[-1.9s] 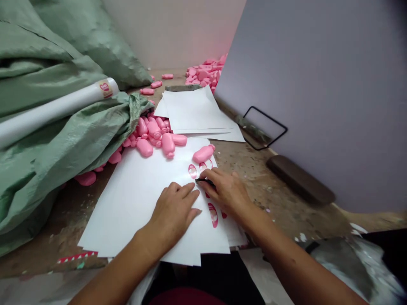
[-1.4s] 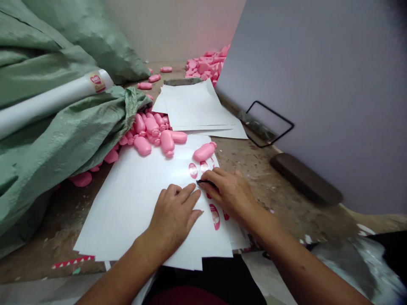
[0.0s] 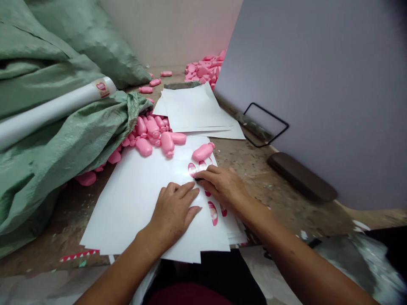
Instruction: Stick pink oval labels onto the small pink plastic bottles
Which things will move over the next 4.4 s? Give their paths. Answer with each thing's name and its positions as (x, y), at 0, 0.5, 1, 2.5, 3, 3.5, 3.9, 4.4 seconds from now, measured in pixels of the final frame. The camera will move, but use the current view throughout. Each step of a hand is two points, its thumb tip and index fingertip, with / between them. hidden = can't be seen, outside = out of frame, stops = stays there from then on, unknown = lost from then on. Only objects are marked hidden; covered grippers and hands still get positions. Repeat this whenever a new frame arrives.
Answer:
black pen-like craft knife: (201, 180) (214, 183) (237, 188) (214, 238) (224, 234) (222, 245) (219, 234) (207, 239)
small pink plastic bottle: (167, 144) (167, 144) (167, 144) (179, 255) (156, 250) (159, 252) (173, 253) (174, 251)
pink oval label: (191, 169) (188, 177) (216, 191) (190, 257) (188, 243) (191, 256) (193, 252) (181, 255)
left hand: (197, 207)/(199, 192) (175, 182)/(180, 177) (184, 192)/(185, 180) (168, 219)/(184, 213) (183, 243)/(166, 217) (184, 237)/(170, 214) (169, 218)/(177, 216) (157, 211)/(179, 212)
right hand: (201, 180)/(194, 179) (203, 190)/(191, 183) (219, 187)/(216, 188) (193, 238)/(190, 216) (200, 236)/(195, 216) (193, 254)/(204, 260) (197, 240)/(200, 249) (184, 245)/(185, 252)

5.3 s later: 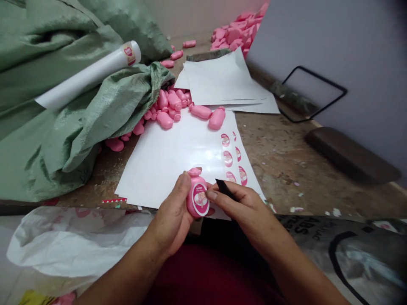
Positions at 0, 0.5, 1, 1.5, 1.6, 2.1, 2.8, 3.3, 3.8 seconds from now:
black pen-like craft knife: (225, 189) (222, 192) (232, 196) (219, 192) (222, 187) (224, 181) (208, 203) stops
small pink plastic bottle: (197, 194) (194, 191) (192, 190) (195, 200) (196, 203) (184, 205) (163, 195) (178, 192) (177, 193)
pink oval label: (200, 200) (200, 202) (193, 193) (197, 203) (197, 207) (185, 207) (164, 198) (181, 195) (180, 195)
left hand: (186, 169)/(201, 171) (206, 180)/(201, 173) (205, 186)/(197, 172) (218, 233)/(201, 179) (220, 237)/(204, 182) (181, 192)/(192, 187) (161, 185)/(163, 172) (179, 180)/(185, 174) (178, 179)/(183, 173)
right hand: (203, 191)/(207, 202) (204, 193)/(214, 206) (212, 196)/(225, 206) (199, 200)/(205, 185) (198, 197)/(204, 187) (203, 186)/(208, 190) (188, 201)/(187, 205) (187, 209)/(188, 206) (187, 208)/(186, 208)

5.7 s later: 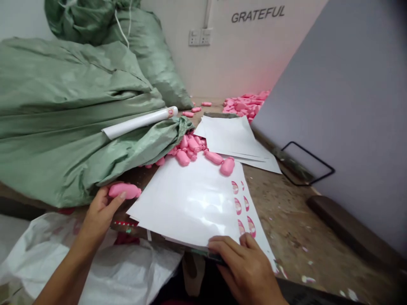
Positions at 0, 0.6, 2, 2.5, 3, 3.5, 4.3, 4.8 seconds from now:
black pen-like craft knife: (218, 257) (342, 207) (257, 153) (242, 224) (235, 229) stops
small pink plastic bottle: (124, 191) (107, 215) (174, 208) (205, 209) (210, 207) stops
white label backing sheet: (191, 200) (208, 191) (233, 137) (226, 127) stops
left hand: (126, 192)/(123, 184) (113, 210)/(118, 204) (182, 209)/(176, 200) (209, 204)/(203, 196) (212, 203)/(209, 195) stops
right hand: (222, 251)/(209, 252) (294, 203)/(295, 208) (252, 152)/(256, 148) (235, 222)/(232, 223) (232, 227)/(227, 225) stops

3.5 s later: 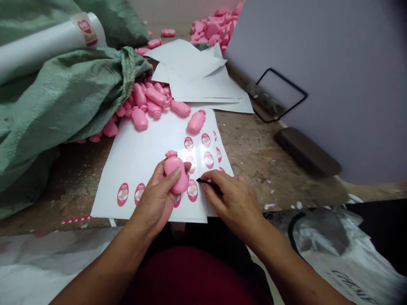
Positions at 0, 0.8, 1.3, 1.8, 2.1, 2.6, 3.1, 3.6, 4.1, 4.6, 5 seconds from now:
black pen-like craft knife: (209, 185) (209, 187) (210, 186) (209, 185) (208, 184) (213, 181) (238, 198) (234, 197) (223, 195) (221, 193) (215, 199)
small pink plastic bottle: (176, 174) (173, 174) (175, 174) (175, 174) (175, 174) (174, 174) (171, 172) (191, 203) (192, 206) (192, 205) (189, 200)
pink oval label: (193, 191) (193, 191) (193, 191) (193, 191) (193, 191) (193, 190) (207, 200) (203, 209) (196, 211) (195, 209) (195, 206)
left hand: (179, 167)/(177, 158) (177, 166)/(175, 156) (179, 167)/(176, 158) (179, 166)/(177, 158) (179, 167)/(177, 159) (177, 167)/(174, 158) (176, 166)/(172, 157) (186, 182)/(193, 174) (176, 183)/(194, 179) (180, 186)/(195, 177) (198, 200)/(190, 176)
right hand: (206, 182)/(201, 182) (205, 184)/(201, 183) (205, 183)/(201, 183) (204, 182)/(200, 182) (203, 181)/(199, 181) (203, 180)/(199, 177) (211, 203)/(212, 197) (207, 200)/(209, 197) (203, 200)/(213, 190) (202, 198)/(212, 190) (204, 197)/(207, 200)

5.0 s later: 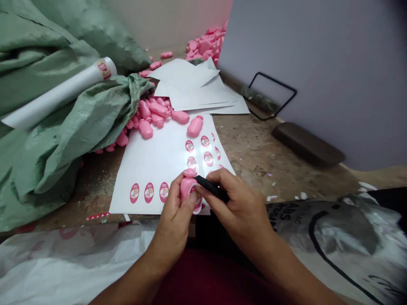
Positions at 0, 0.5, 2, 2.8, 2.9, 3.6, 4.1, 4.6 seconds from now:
black pen-like craft knife: (212, 188) (214, 179) (204, 180) (207, 178) (206, 189) (237, 182) (224, 179) (209, 188)
small pink plastic bottle: (146, 129) (146, 129) (146, 129) (146, 129) (146, 129) (145, 131) (172, 182) (185, 199)
pink oval label: (181, 196) (181, 196) (181, 196) (181, 196) (189, 186) (220, 191) (208, 195) (187, 205)
left hand: (196, 189)/(191, 172) (210, 211)/(194, 176) (188, 199)/(193, 186) (186, 199)/(187, 182) (186, 198)/(184, 178) (147, 115)/(141, 113) (184, 175)/(176, 165) (171, 176)/(191, 180)
right hand: (202, 187)/(205, 189) (196, 186)/(211, 187) (198, 178)/(197, 180) (198, 178)/(196, 176) (197, 187)/(194, 177) (214, 179)/(213, 179) (206, 183)/(214, 174) (194, 192)/(197, 181)

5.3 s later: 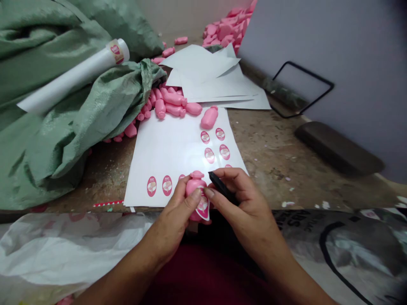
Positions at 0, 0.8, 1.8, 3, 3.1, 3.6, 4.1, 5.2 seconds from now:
black pen-like craft knife: (223, 187) (227, 187) (224, 187) (219, 195) (218, 195) (219, 184) (223, 177) (208, 180)
small pink plastic bottle: (196, 197) (199, 199) (197, 198) (196, 200) (196, 200) (193, 206) (88, 222) hidden
small pink plastic bottle: (130, 130) (130, 130) (130, 130) (130, 130) (130, 130) (130, 130) (130, 130) (168, 164)
left hand: (201, 183)/(203, 176) (192, 182)/(202, 176) (193, 183)/(204, 177) (214, 217)/(207, 183) (212, 217)/(206, 184) (216, 222)/(209, 195) (108, 215)/(110, 197) (182, 166)/(172, 154)
right hand: (206, 189)/(210, 180) (208, 188)/(214, 177) (206, 189)/(213, 178) (207, 193)/(203, 187) (207, 193)/(206, 189) (198, 187)/(209, 189) (206, 177)/(208, 172) (203, 177)/(199, 177)

